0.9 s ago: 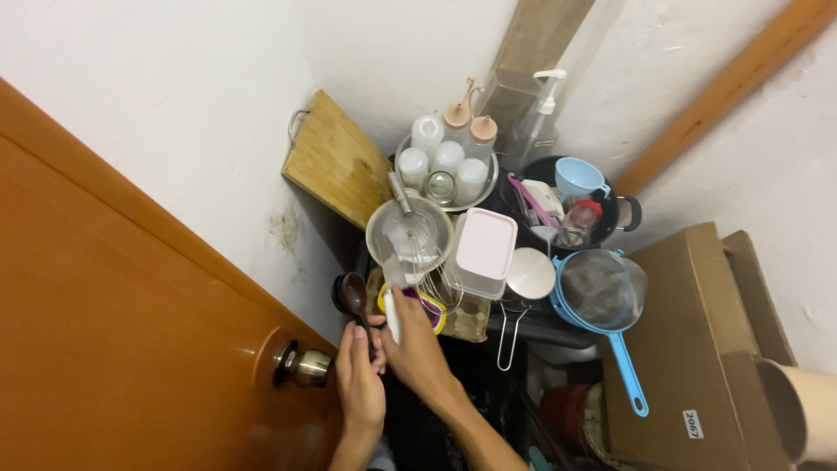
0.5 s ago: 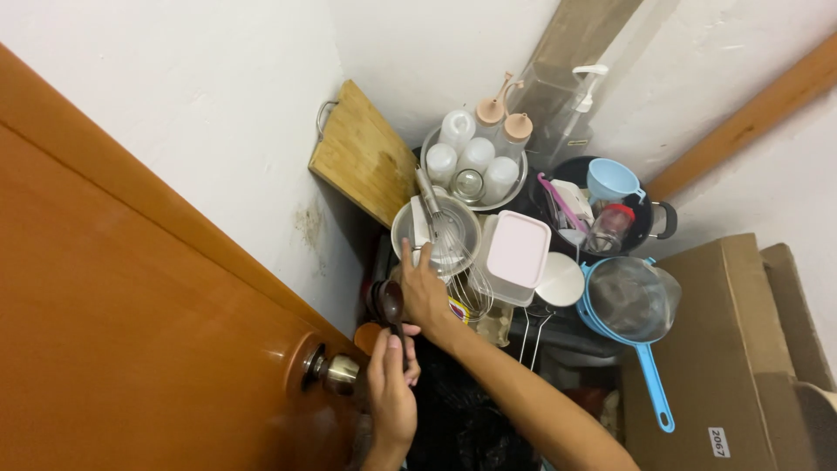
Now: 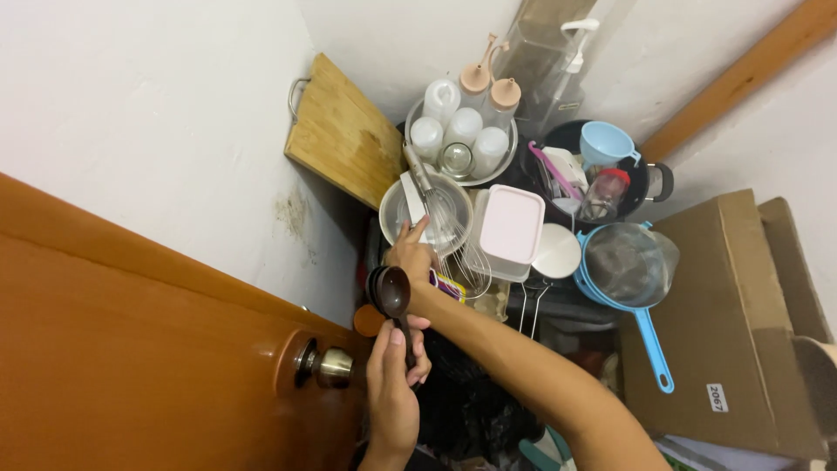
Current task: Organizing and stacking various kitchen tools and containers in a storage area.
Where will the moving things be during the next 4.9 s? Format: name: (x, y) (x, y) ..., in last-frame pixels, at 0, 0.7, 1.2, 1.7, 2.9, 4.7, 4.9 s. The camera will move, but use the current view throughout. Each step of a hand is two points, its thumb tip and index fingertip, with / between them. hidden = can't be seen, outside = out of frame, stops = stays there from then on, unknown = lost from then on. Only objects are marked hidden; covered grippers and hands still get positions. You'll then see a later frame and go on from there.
dark brown measuring spoons: (392, 298) (397, 294) (409, 286) (403, 283) (472, 315) (407, 314) (376, 307)
white-handled spatula knife: (417, 216) (444, 242) stops
clear jar with red lid: (604, 195) (604, 195) (604, 195) (634, 204) (563, 432) (588, 284) (588, 284)
light blue funnel: (605, 144) (605, 144) (605, 144) (605, 144) (605, 144) (605, 144) (612, 173)
left hand: (395, 333)/(425, 326) (402, 328)/(430, 320) (413, 320)/(439, 316) (405, 311)/(430, 309) (466, 354)/(491, 357) (400, 359)/(426, 361) (375, 340)/(402, 341)
right hand: (401, 260)/(404, 240) (396, 248)/(396, 215) (539, 200)/(550, 172) (606, 214)/(656, 199) (609, 432)/(538, 382) (606, 221)/(612, 188) (602, 222)/(609, 195)

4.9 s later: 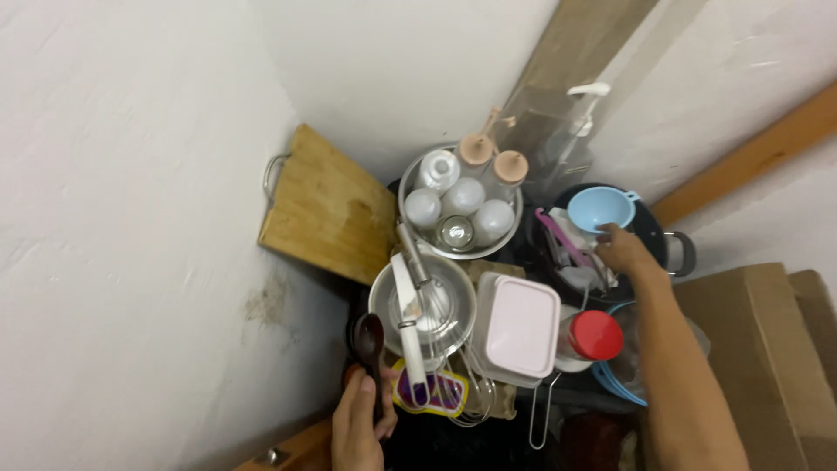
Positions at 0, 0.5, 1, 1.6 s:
light blue funnel: (600, 209) (546, 198) (524, 214) (504, 236)
right hand: (596, 252)/(603, 225) (581, 225)/(591, 218) (533, 227)/(539, 229) (587, 213)/(591, 200)

